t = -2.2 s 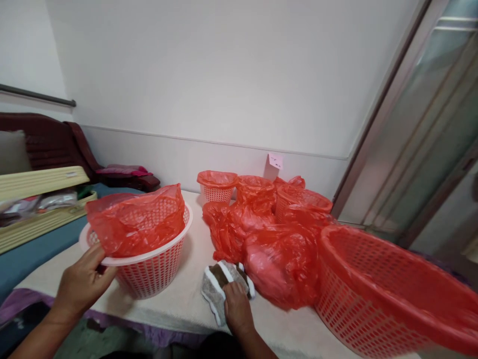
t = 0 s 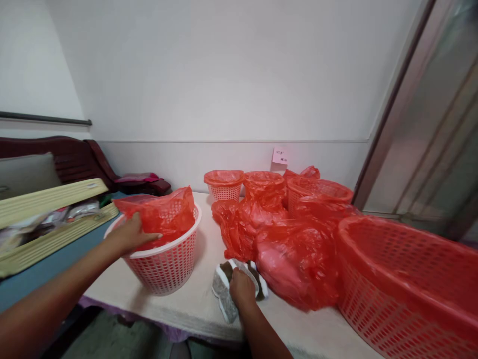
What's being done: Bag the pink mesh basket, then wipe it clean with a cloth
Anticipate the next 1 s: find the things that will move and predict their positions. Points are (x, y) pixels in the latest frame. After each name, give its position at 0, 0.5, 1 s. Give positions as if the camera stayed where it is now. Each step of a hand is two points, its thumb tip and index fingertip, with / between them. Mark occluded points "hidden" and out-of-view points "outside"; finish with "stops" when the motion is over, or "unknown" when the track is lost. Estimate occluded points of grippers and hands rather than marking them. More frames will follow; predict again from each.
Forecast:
red plastic bag with white contents: (161, 218) (170, 218) hidden
left hand: (162, 234)/(146, 221) (186, 224)/(181, 219) unknown

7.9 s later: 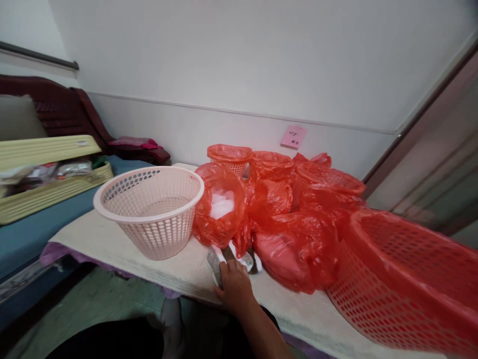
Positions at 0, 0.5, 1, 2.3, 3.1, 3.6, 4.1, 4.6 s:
brown, grey and white striped cloth: (226, 263) (232, 261) (223, 297) outside outside outside outside outside
right hand: (219, 287)/(221, 268) (231, 272)/(226, 256) (243, 304)/(240, 297) (242, 319)/(209, 327) (231, 324)/(215, 336) (228, 337)/(214, 335) outside/(199, 345) (248, 327)/(240, 314)

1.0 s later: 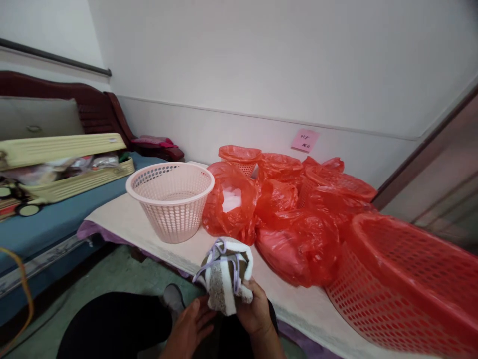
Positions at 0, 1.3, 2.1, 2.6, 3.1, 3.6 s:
brown, grey and white striped cloth: (226, 273) (202, 337) (193, 350) (178, 324) (185, 325) (192, 328)
left hand: (195, 299)/(209, 299) (169, 316)/(190, 314) (163, 340)/(186, 323) (171, 318)/(179, 308) unknown
right hand: (242, 280)/(240, 275) (240, 293)/(213, 295) (231, 297)/(217, 304) (227, 304)/(216, 304) (209, 327)/(203, 309) (245, 298)/(239, 289)

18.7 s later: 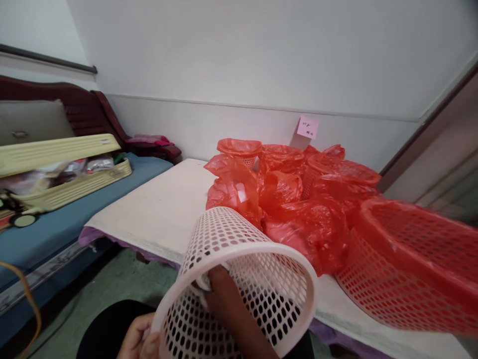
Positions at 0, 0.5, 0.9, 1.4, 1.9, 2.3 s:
pink mesh basket: hidden hidden hidden (238, 278) (248, 277) (251, 283)
brown, grey and white striped cloth: (202, 286) (212, 274) (198, 304) (204, 304) (208, 295) (219, 275)
right hand: (208, 285)/(197, 272) (219, 270)/(212, 260) (201, 336)/(203, 325) (201, 331)/(198, 311) (195, 331)/(201, 285) (228, 270)/(220, 260)

